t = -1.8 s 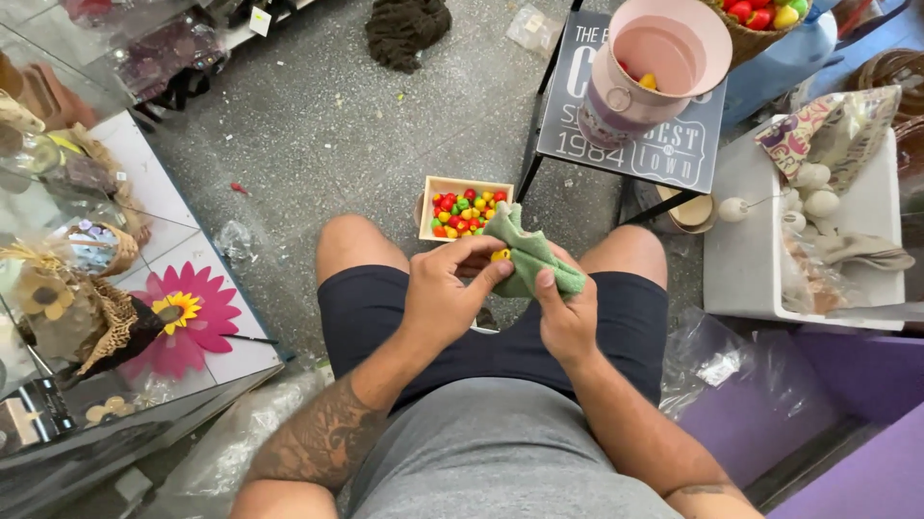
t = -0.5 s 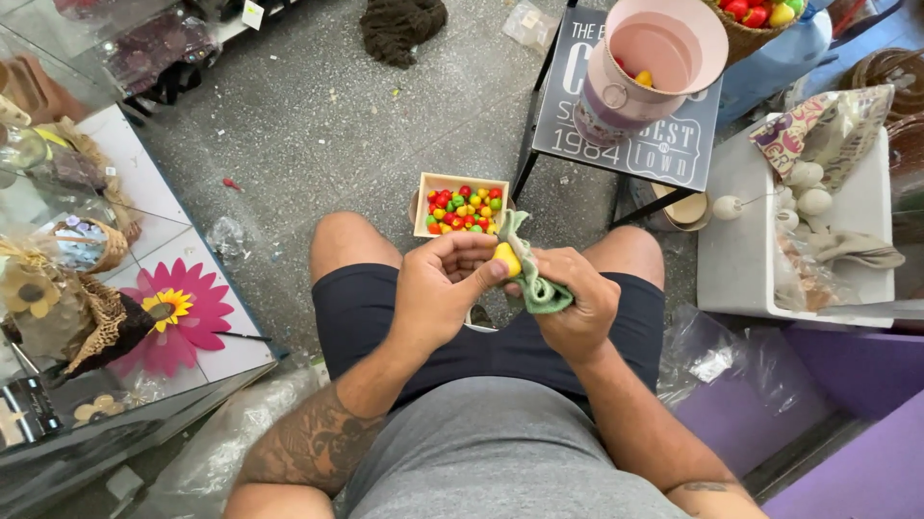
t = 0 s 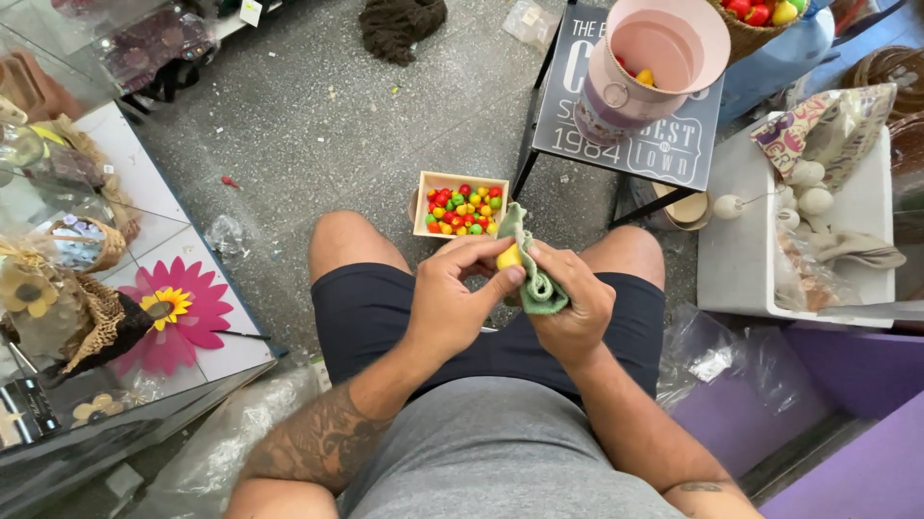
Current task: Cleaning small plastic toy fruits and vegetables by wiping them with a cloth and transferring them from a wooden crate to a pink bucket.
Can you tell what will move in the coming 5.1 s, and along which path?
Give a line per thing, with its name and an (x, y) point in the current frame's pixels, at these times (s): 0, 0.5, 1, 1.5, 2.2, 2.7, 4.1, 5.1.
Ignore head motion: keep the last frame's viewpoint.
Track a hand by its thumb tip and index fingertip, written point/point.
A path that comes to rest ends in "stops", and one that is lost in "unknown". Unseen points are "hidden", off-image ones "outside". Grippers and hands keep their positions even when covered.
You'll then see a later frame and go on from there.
left hand: (525, 269)/(510, 236) (520, 269)/(511, 243) (506, 257)/(513, 230) (519, 273)/(509, 236) (524, 280)/(512, 240) (509, 263)/(512, 249) (520, 276)/(510, 247) (498, 263)/(504, 237)
right hand: (510, 266)/(528, 250) (519, 267)/(530, 265) (510, 262)/(526, 251) (504, 265)/(518, 252) (506, 271)/(524, 254) (507, 268)/(521, 264) (504, 271)/(518, 253) (529, 274)/(546, 267)

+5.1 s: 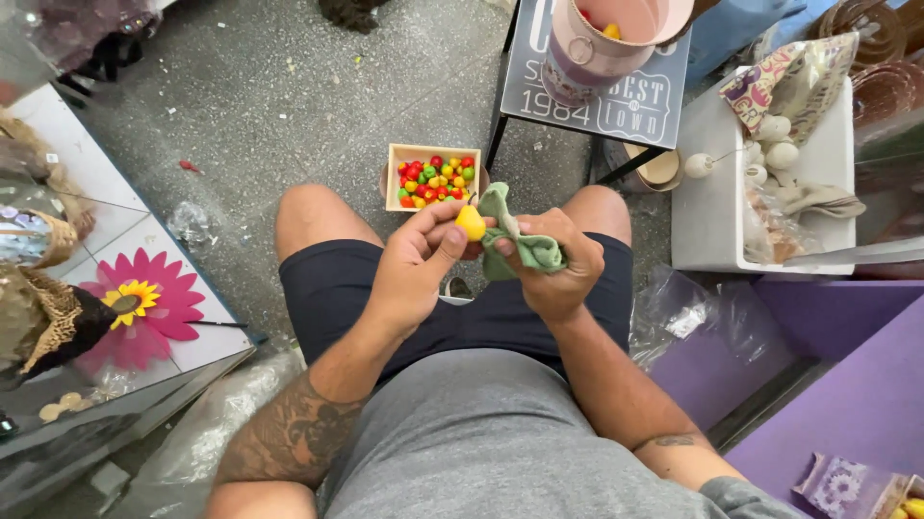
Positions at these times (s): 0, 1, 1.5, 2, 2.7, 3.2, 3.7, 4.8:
green cloth: (517, 241) (476, 255) (495, 229) (505, 225) (506, 226) (488, 217) (496, 233) (498, 267)
yellow toy fruit: (471, 223) (437, 193) hidden hidden hidden hidden hidden hidden
orange toy fruit: hidden hidden hidden hidden (626, 8) (506, 118) (471, 210) (467, 250)
left hand: (466, 227)/(472, 200) (439, 196)/(428, 191) (457, 96)/(456, 93) (586, 40)/(587, 36) (626, 28)/outside (499, 113)/(497, 108) (480, 224)/(460, 188) (461, 255)/(465, 226)
right hand: (498, 235)/(514, 227) (461, 251)/(469, 241) (478, 229)/(487, 223) (487, 218)/(504, 219) (488, 217)/(510, 222) (493, 185)/(487, 190) (485, 215)/(483, 198) (465, 280)/(484, 231)

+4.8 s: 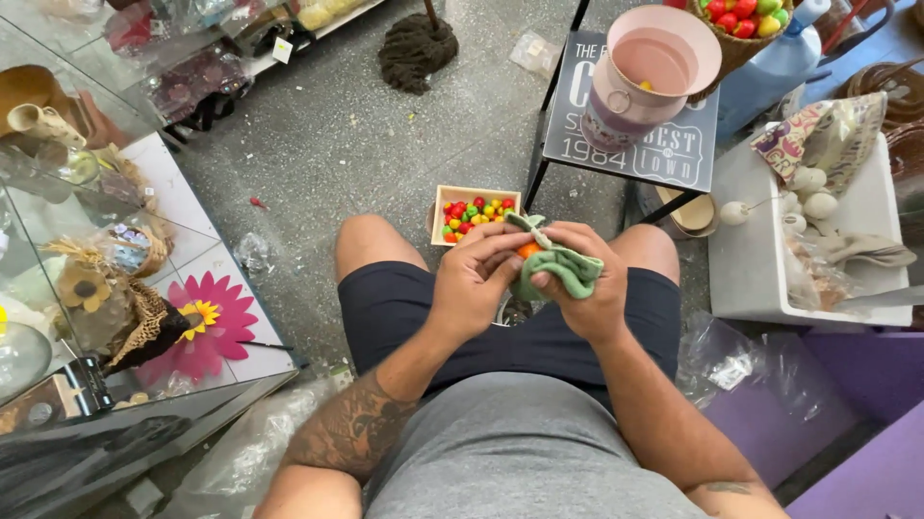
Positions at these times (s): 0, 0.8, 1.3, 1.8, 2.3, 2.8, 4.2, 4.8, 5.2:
green cloth: (557, 264) (560, 283) (558, 272) (581, 262) (556, 282) (554, 271) (564, 279) (550, 287) (545, 282)
orange toy fruit: (528, 251) (539, 271) (536, 274) (524, 248) hidden hidden (532, 256) (530, 270) (528, 264)
left hand: (523, 255)/(527, 230) (535, 259)/(543, 242) (544, 259)/(552, 257) (534, 263)/(522, 227) (533, 264)/(531, 258) (543, 264)/(532, 252) (542, 278)/(528, 237) (534, 258)/(535, 257) (523, 249)/(525, 242)
right hand: (528, 274)/(545, 233) (528, 283)/(553, 265) (535, 267)/(541, 263) (584, 262)/(597, 238) (529, 295)/(541, 278) (532, 287)/(542, 273) (546, 278)/(552, 254) (522, 296)/(529, 255) (522, 291)/(530, 260)

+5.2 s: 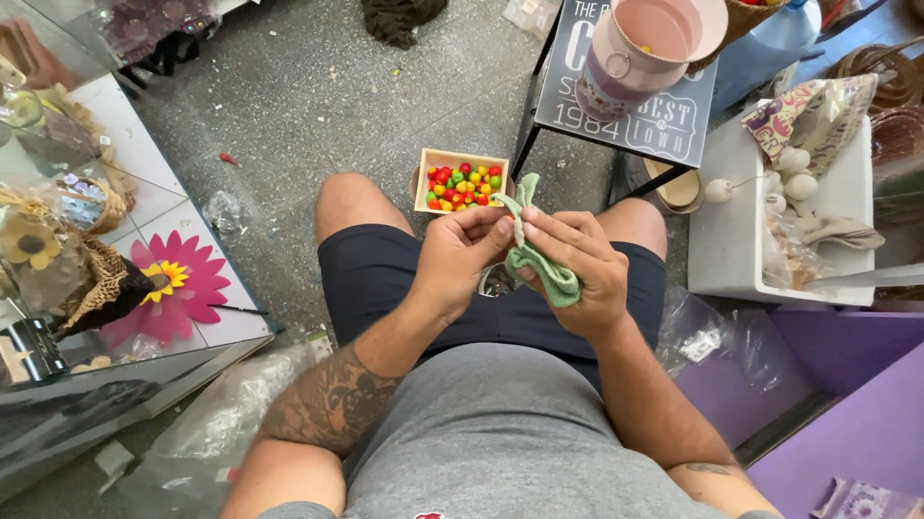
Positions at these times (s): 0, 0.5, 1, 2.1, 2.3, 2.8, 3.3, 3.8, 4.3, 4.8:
green cloth: (539, 254) (543, 253) (548, 248) (559, 233) (543, 241) (545, 242) (539, 241) (518, 225) (519, 197) (537, 134)
orange toy fruit: (520, 234) (517, 227) (522, 225) (526, 229) (522, 239) (536, 244) (524, 240) (514, 236) (522, 195) (528, 164)
left hand: (515, 218)/(516, 211) (528, 233)/(520, 214) (531, 237)/(519, 204) (533, 240)/(522, 212) (540, 248)/(523, 232) (532, 233)/(529, 227) (543, 250)/(530, 236) (513, 225)/(515, 227) (526, 212)/(526, 197) (523, 163)/(526, 152)
right hand: (514, 263)/(524, 230) (525, 262)/(532, 221) (523, 254)/(535, 205) (534, 251)/(568, 207) (516, 250)/(541, 233) (517, 249)/(545, 230) (515, 243)/(537, 233) (493, 240)/(519, 214) (499, 202)/(517, 189) (515, 142)/(535, 124)

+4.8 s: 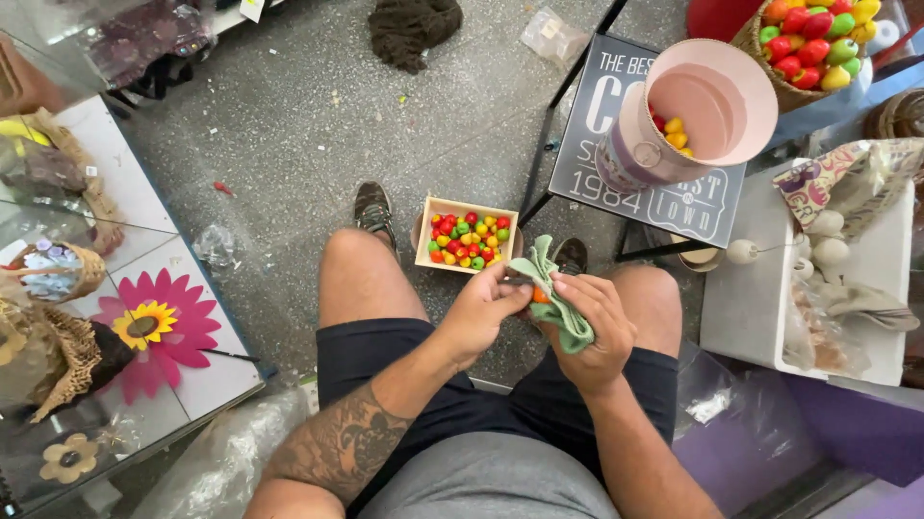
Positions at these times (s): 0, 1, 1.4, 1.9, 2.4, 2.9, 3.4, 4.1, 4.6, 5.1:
green cloth: (553, 296) (603, 250) (615, 258) (634, 257) (616, 275) (608, 274) (621, 256) (489, 443) (532, 500) outside
orange toy fruit: (540, 294) (508, 230) (508, 230) hidden hidden hidden hidden hidden hidden hidden
yellow toy fruit: hidden hidden hidden hidden hidden hidden (622, 242) (469, 452) (506, 474) (537, 463)
left hand: (534, 288)/(538, 269) (481, 229)/(472, 225) (481, 226)/(477, 222) (619, 177)/(621, 168) (666, 136)/(665, 141) (674, 131)/(678, 137) (626, 264)/(629, 227) (483, 470)/(476, 447) (507, 496)/(508, 448) (542, 493)/(529, 410)
right hand: (527, 303)/(551, 282) (587, 239)/(608, 226) (602, 250)/(628, 238) (705, 270)/(654, 234) (681, 285)/(644, 253) (662, 281)/(624, 256) (626, 287)/(632, 237) (490, 407)/(490, 423) (551, 481)/(530, 449) outside/(573, 502)

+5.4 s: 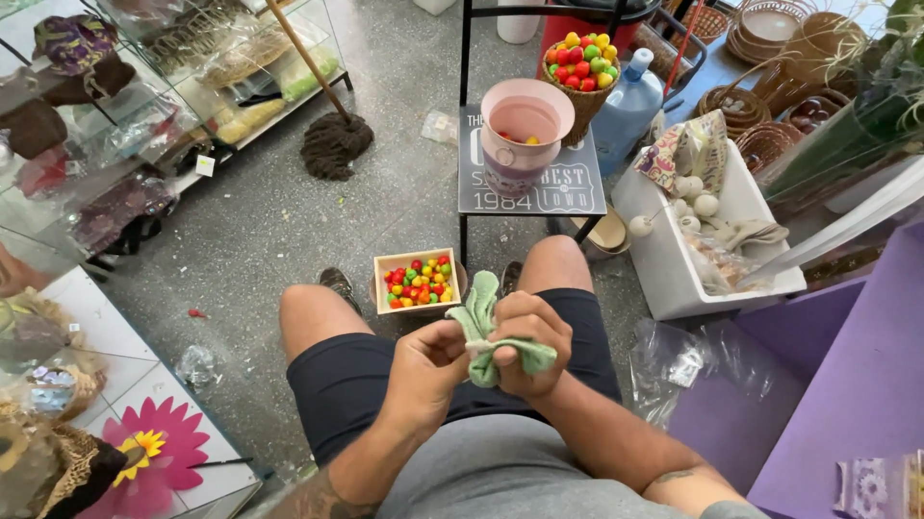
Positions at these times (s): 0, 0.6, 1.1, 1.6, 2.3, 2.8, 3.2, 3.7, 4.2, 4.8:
green cloth: (491, 334) (483, 336) (484, 333) (493, 328) (489, 332) (498, 330) (496, 332) (492, 333) (488, 294) (467, 231)
yellow toy fruit: hidden hidden hidden hidden hidden (492, 344) (498, 349) (497, 339) (491, 310) (475, 260)
left hand: (483, 349)/(472, 340) (486, 352)/(484, 342) (485, 346)/(472, 315) (487, 341)/(488, 326) (492, 350)/(488, 329) (495, 345)/(484, 328) (493, 344)/(481, 318) (501, 349)/(491, 330) (492, 315)/(481, 296) (474, 262)/(462, 249)
right hand: (503, 354)/(495, 338) (491, 341)/(485, 336) (485, 350)/(501, 345) (497, 337)/(501, 331) (491, 346)/(496, 336) (505, 343)/(499, 329) (508, 351)/(499, 334) (501, 352)/(495, 326) (511, 282)/(499, 297) (476, 227)/(469, 239)

